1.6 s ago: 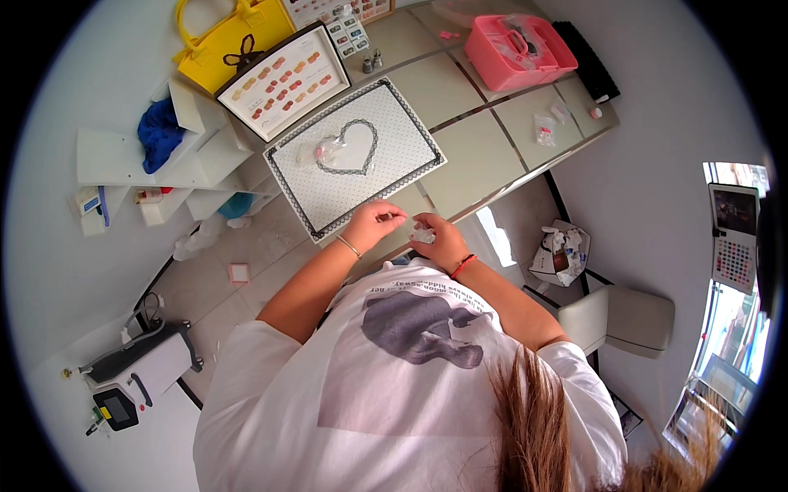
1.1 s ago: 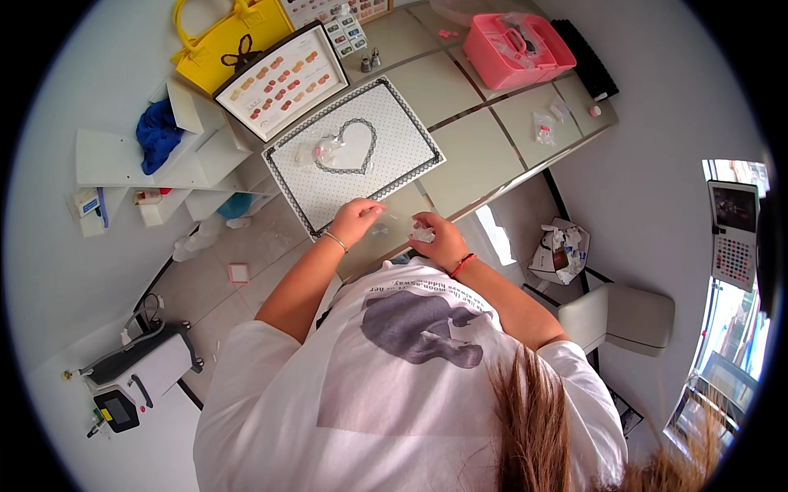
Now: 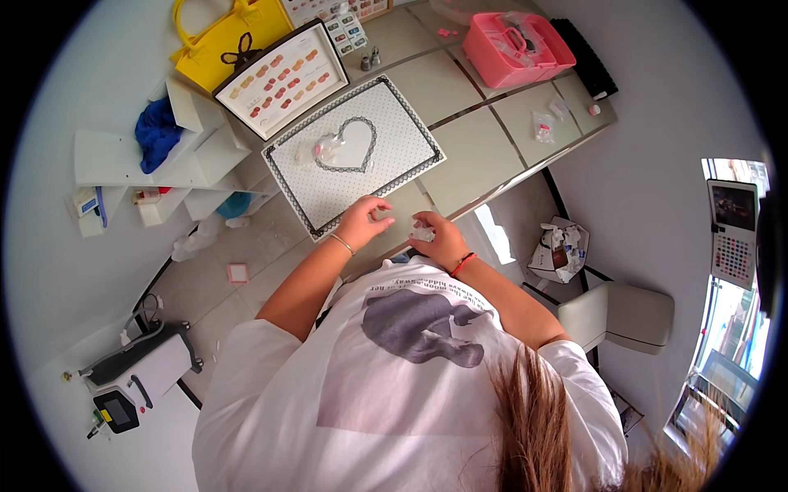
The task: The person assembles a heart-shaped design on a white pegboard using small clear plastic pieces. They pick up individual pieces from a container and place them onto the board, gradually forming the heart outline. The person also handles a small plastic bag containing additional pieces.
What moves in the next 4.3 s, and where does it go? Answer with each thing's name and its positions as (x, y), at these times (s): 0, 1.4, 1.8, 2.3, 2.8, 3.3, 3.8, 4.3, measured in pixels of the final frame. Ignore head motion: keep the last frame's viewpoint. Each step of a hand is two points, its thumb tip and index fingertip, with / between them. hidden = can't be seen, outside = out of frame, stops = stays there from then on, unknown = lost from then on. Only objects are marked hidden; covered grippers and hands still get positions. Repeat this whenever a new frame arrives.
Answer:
small clear bag of pale pieces: (422, 232) (422, 232) (423, 232) (424, 233) (430, 222) (435, 211) (425, 201) (435, 197)
left hand: (390, 224)/(388, 211) (385, 215)/(383, 218) (398, 223)/(398, 217) (368, 218)/(372, 208) (373, 211)/(373, 206) (369, 202)/(367, 205) (371, 210)/(372, 207) (392, 219)/(392, 213)

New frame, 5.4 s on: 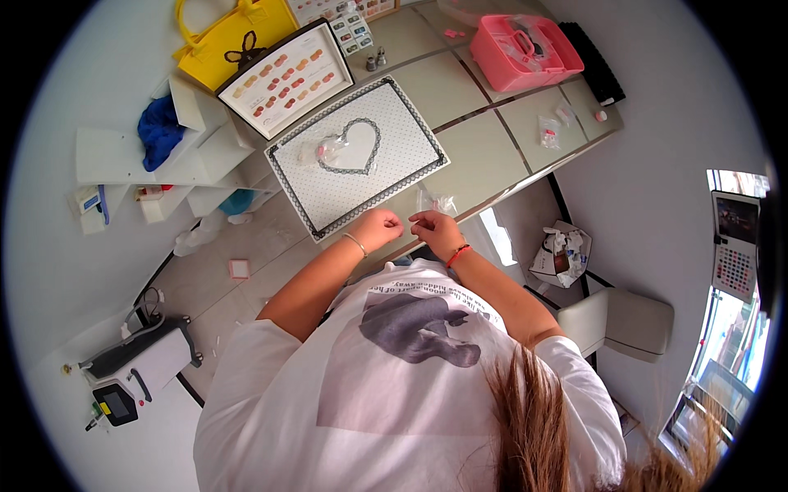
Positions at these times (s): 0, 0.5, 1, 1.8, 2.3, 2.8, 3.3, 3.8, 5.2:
clear bag with red label and white rings: (549, 133) (549, 133) (549, 133) (549, 133) (539, 132) (573, 129) (583, 154) (585, 149) (595, 157)
bunch of tiny clear plastic pieces: hidden hidden hidden (501, 185) (483, 196) (507, 183) (533, 169) (561, 155) (580, 153)
left hand: (401, 230)/(399, 230) (394, 219)/(393, 214) (399, 205)/(400, 202) (506, 175)/(511, 174) (480, 179)/(486, 182) (548, 139)/(548, 143) (567, 155)/(568, 159) (557, 145)/(564, 149) (580, 160)/(580, 156)
right hand: (413, 229)/(410, 221) (417, 235)/(417, 234) (449, 217)/(449, 218) (530, 159)/(531, 150) (540, 144)/(538, 140) (579, 146)/(582, 140) (587, 139)/(579, 129) (593, 140)/(589, 142) (603, 144)/(599, 145)

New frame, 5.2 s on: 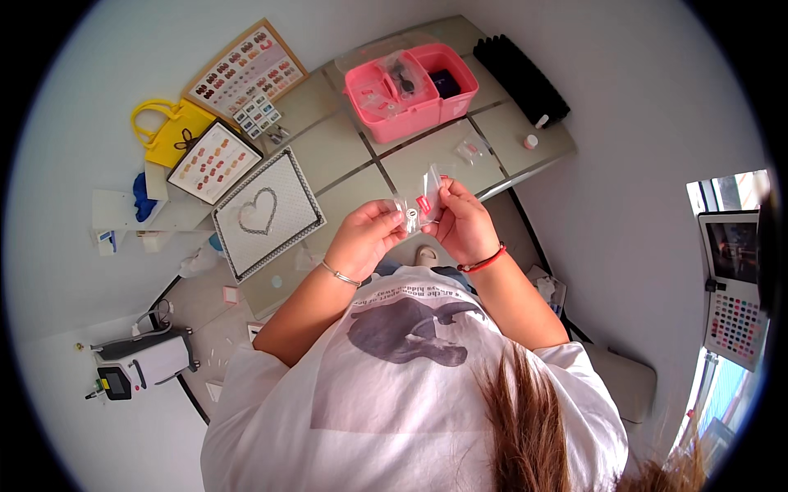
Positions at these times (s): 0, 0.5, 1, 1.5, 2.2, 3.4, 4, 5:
clear bag with red label and white rings: (420, 207) (423, 204) (434, 192) (441, 181) stops
small clear zip bag with red nail tips: hidden hidden hidden (419, 195) (414, 220) (411, 229) (420, 231) (409, 227)
bunch of tiny clear plastic pieces: (398, 205) (392, 205) (388, 200) hidden hidden hidden (379, 232) (388, 225)
left hand: (394, 214)/(400, 209) (392, 213)/(398, 208) (363, 193)/(398, 191) (372, 199)/(384, 210) (404, 216)/(404, 223) (398, 225)/(398, 232) (373, 227)/(388, 223) (385, 227)/(403, 214)
right hand: (445, 186)/(435, 188) (420, 212)/(421, 200) (429, 200)/(436, 195) (427, 196)/(419, 194) (415, 223)/(418, 222) (411, 252)/(420, 228) (401, 253)/(408, 209) (397, 243)/(400, 208)

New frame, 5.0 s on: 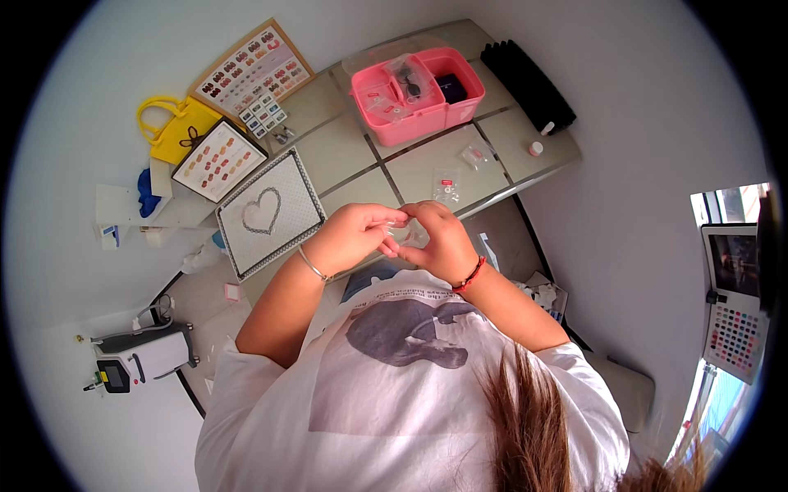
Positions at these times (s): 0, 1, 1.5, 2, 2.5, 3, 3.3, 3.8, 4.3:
small clear zip bag with red nail tips: (411, 232) (417, 233) (360, 241) (296, 260) (275, 259) (289, 262) (287, 257) (273, 254) (252, 243)
left hand: (388, 231)/(405, 219) (395, 235)/(405, 222) (350, 242)/(338, 248) (293, 260)/(287, 268) (277, 238)/(277, 237) (290, 232)/(289, 226) (276, 249)/(276, 244) (260, 244)/(263, 234) (242, 245)/(238, 240)
right hand: (399, 248)/(403, 214) (398, 252)/(409, 212) (351, 257)/(355, 226) (294, 269)/(291, 246) (275, 271)/(271, 244) (287, 274)/(288, 247) (281, 270)/(285, 242) (274, 265)/(275, 237) (258, 245)/(262, 230)

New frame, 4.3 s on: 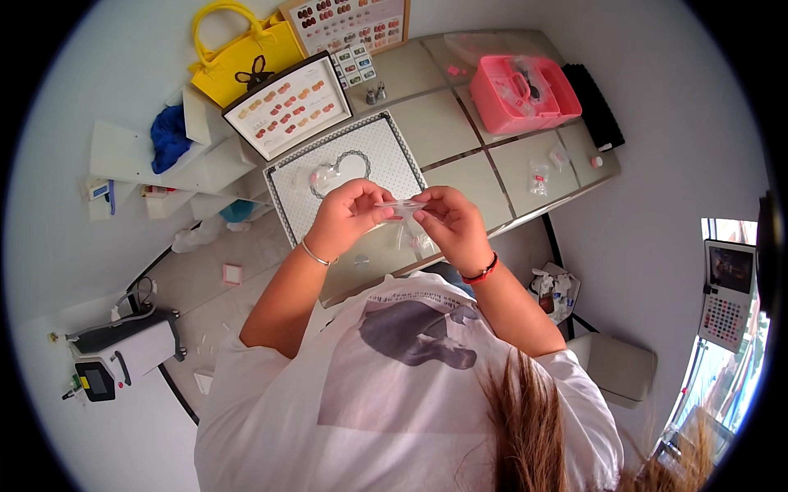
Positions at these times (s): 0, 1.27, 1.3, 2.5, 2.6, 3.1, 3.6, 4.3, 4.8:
small clear zip bag with red nail tips: (404, 213) (413, 236) (414, 236) (395, 267) (395, 275) (407, 310) (428, 253) (474, 161) (474, 161)
left hand: (387, 214)/(380, 207) (404, 226)/(403, 226) (404, 227)/(402, 227) (390, 266)/(387, 262) (389, 273)/(387, 270) (393, 307)/(388, 309) (361, 291)/(360, 295) (234, 303)/(238, 305) (222, 291)/(226, 290)
right hand: (415, 217)/(418, 199) (418, 229)/(423, 226) (418, 229)/(425, 226) (399, 264)/(400, 261) (399, 271)/(398, 266) (412, 310)/(419, 302) (437, 245)/(436, 246) (338, 201)/(332, 188) (330, 199)/(332, 183)

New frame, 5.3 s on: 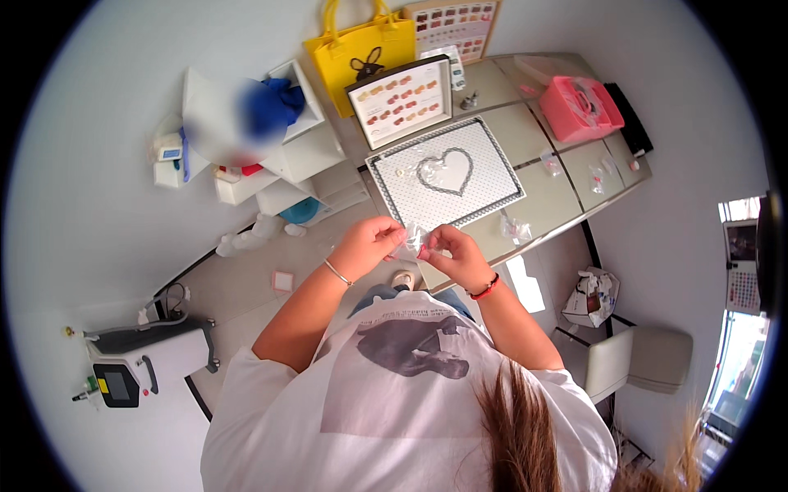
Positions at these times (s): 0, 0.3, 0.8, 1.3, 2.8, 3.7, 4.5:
small clear zip bag with red label: (414, 242) (448, 242) (449, 231) (449, 224) (456, 225) stops
left hand: (400, 232)/(403, 235) (429, 230)/(431, 236) (433, 216)/(429, 224) (383, 173)/(386, 168) (408, 192)/(411, 192) (438, 198)/(442, 194) (408, 183)/(410, 181)
right hand: (423, 260)/(432, 249) (436, 267)/(451, 220) (434, 244)/(456, 214) (430, 230)/(455, 216) (438, 228)/(465, 220) stops

